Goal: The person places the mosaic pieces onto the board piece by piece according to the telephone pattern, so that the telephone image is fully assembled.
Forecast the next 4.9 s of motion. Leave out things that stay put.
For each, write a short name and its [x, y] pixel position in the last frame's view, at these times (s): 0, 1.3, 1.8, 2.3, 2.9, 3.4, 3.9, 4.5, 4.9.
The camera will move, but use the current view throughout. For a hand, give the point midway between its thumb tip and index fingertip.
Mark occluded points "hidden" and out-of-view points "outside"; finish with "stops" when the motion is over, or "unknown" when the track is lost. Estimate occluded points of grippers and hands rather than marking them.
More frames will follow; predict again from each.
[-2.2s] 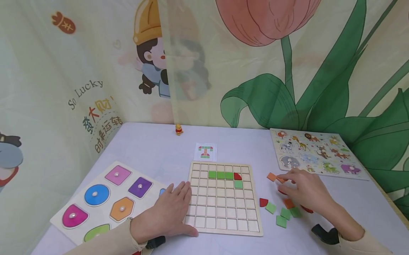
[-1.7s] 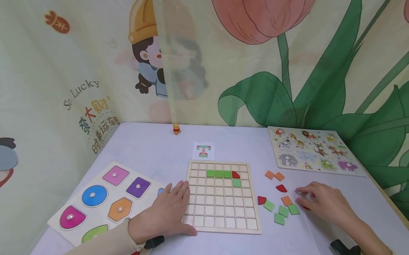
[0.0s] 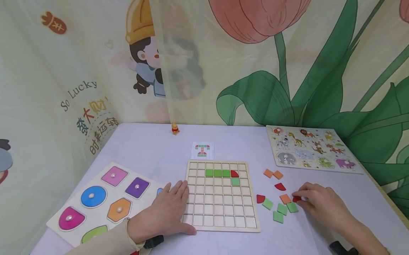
red quarter-circle mosaic piece: [297, 198] [216, 172] [202, 169] [201, 173] stops
right hand: [296, 203] [214, 175] [200, 173] [199, 176] [205, 170] [248, 166] [274, 174] [287, 196] [286, 201]

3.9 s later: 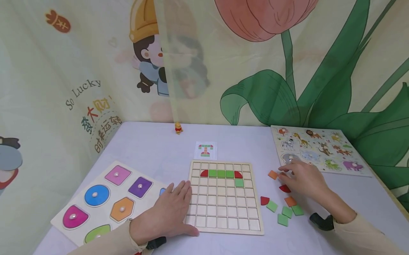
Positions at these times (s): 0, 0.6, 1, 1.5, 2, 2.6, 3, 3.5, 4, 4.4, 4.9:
green square mosaic piece: [298, 210] [298, 210] [298, 210] [297, 210] [298, 211] [294, 199] [253, 185] [218, 183] [205, 180] stops
right hand: [279, 176] [292, 198] [290, 204] [297, 214] [295, 215] [289, 202] [251, 187] [214, 184] [201, 182] stops

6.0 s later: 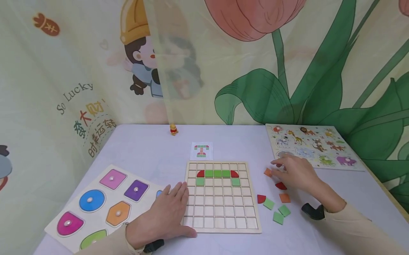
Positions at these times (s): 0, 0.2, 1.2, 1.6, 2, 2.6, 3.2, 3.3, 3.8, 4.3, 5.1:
orange square mosaic piece: [278, 174] [278, 174] [282, 172] [275, 171] [254, 172] [220, 182] stops
right hand: [270, 170] [275, 173] [276, 176] [272, 173] [251, 175] [217, 185] [215, 185] [215, 185] [217, 183] [244, 173] [272, 176]

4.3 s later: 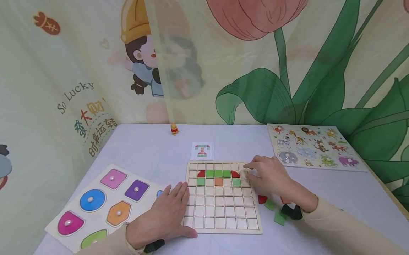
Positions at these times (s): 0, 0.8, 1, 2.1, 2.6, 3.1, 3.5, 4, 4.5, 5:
orange square mosaic piece: [270, 173] [270, 173] [270, 173] [268, 172] [259, 171] [228, 185] [219, 191] stops
right hand: [245, 173] [273, 176] [270, 176] [268, 175] [259, 174] [226, 188] [218, 193] [217, 194] [225, 189] [253, 182]

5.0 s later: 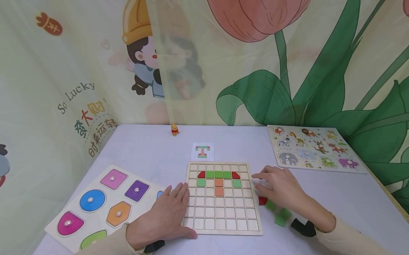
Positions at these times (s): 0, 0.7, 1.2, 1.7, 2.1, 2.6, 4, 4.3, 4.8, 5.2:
orange square mosaic piece: [285, 199] [285, 199] [285, 198] [288, 196] [271, 192] [232, 194] [219, 201] stops
right hand: [253, 183] [284, 199] [283, 203] [283, 202] [269, 195] [230, 197] [219, 203] [220, 201] [251, 183] [280, 187]

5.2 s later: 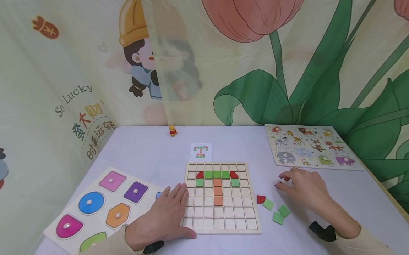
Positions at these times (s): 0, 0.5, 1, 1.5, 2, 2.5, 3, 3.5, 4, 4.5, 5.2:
red quarter-circle mosaic piece: [277, 186] [279, 186] [274, 185] [273, 183] [272, 183] [255, 184] [229, 197] [227, 200] stops
right hand: [278, 185] [278, 190] [274, 186] [270, 188] [268, 186] [252, 186] [225, 202] [222, 204] [223, 203] [247, 189] [258, 203]

